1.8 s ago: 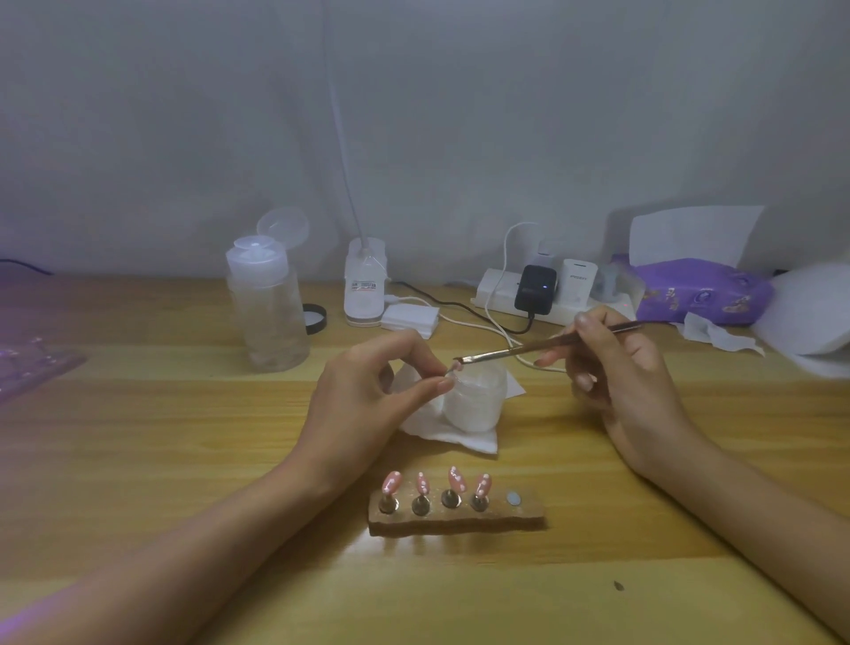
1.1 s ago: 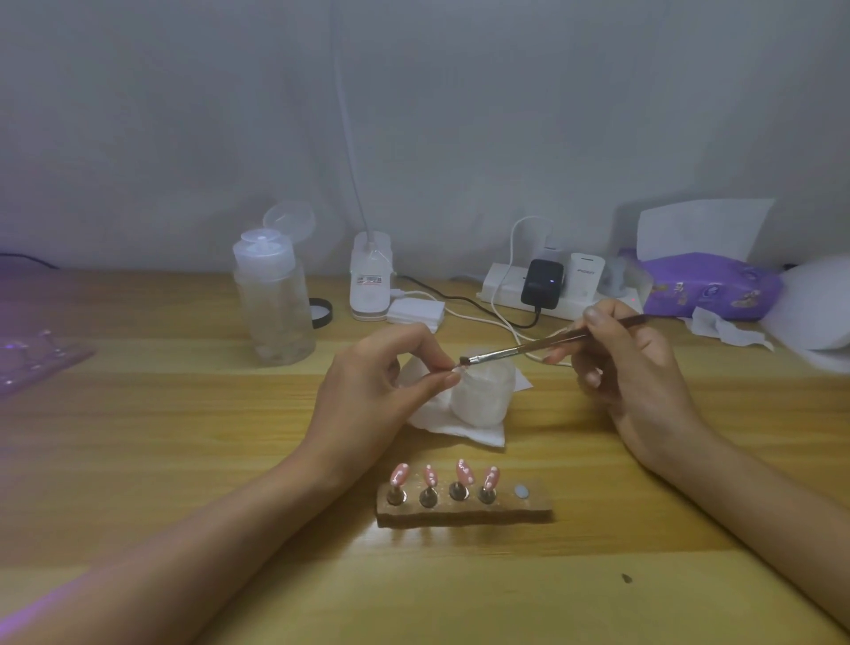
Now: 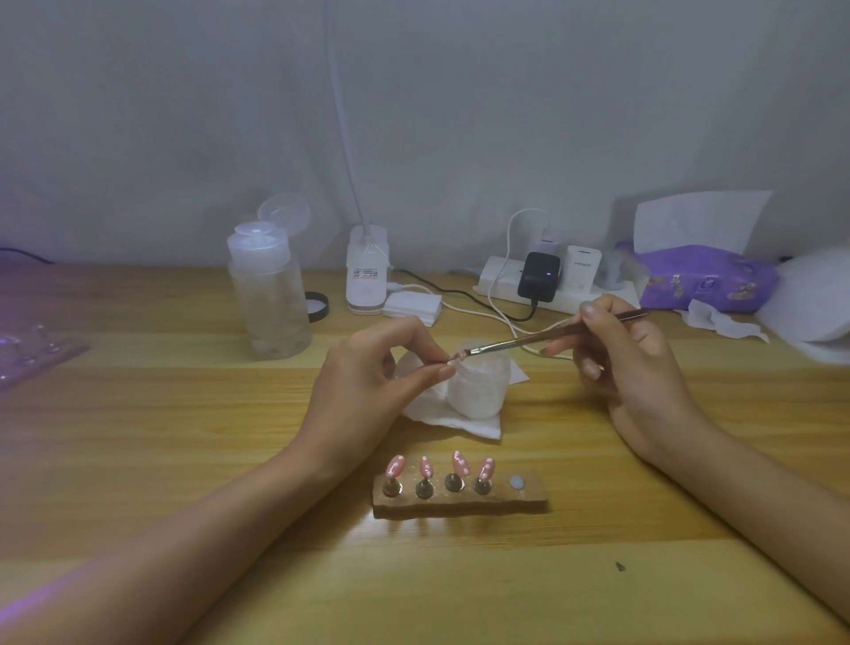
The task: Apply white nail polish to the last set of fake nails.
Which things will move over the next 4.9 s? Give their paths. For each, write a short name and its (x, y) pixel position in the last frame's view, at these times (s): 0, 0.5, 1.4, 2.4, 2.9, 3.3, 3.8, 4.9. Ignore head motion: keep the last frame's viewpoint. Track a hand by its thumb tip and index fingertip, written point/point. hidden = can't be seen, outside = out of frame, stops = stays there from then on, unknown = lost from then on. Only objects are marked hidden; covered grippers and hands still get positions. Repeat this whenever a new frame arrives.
brown-handled nail brush: (558, 332) (553, 333) (557, 327) (554, 334) (576, 326) (614, 305) (640, 312) (552, 432)
left hand: (453, 366)/(441, 372) (454, 367)/(440, 373) (457, 369)/(442, 376) (456, 369)/(440, 376) (457, 368)/(441, 375) (457, 368)/(440, 377) (454, 368)/(442, 375) (452, 359)/(459, 353)
right hand: (584, 299)/(578, 322) (583, 297)/(578, 323) (589, 293)/(587, 319) (581, 301)/(579, 326) (605, 295)/(601, 317) (641, 277)/(636, 294) (666, 286)/(673, 281) (572, 400)/(561, 382)

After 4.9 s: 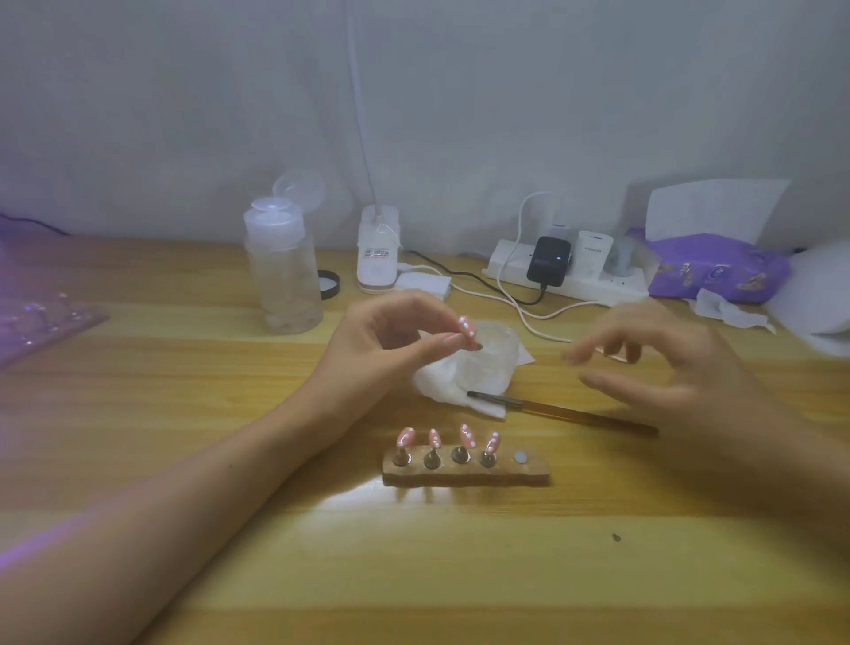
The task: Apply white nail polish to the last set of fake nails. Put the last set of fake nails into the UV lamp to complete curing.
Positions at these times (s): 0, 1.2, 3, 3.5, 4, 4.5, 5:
pink fake nail on metal peg: (470, 334) (523, 440) outside stops
wooden holder with pink fake nails: (465, 467) (465, 467) hidden (802, 347) stops
left hand: (463, 338)/(470, 332) (372, 274)/(375, 329) unknown
right hand: (577, 381)/(568, 364) (523, 455)/(530, 449) unknown

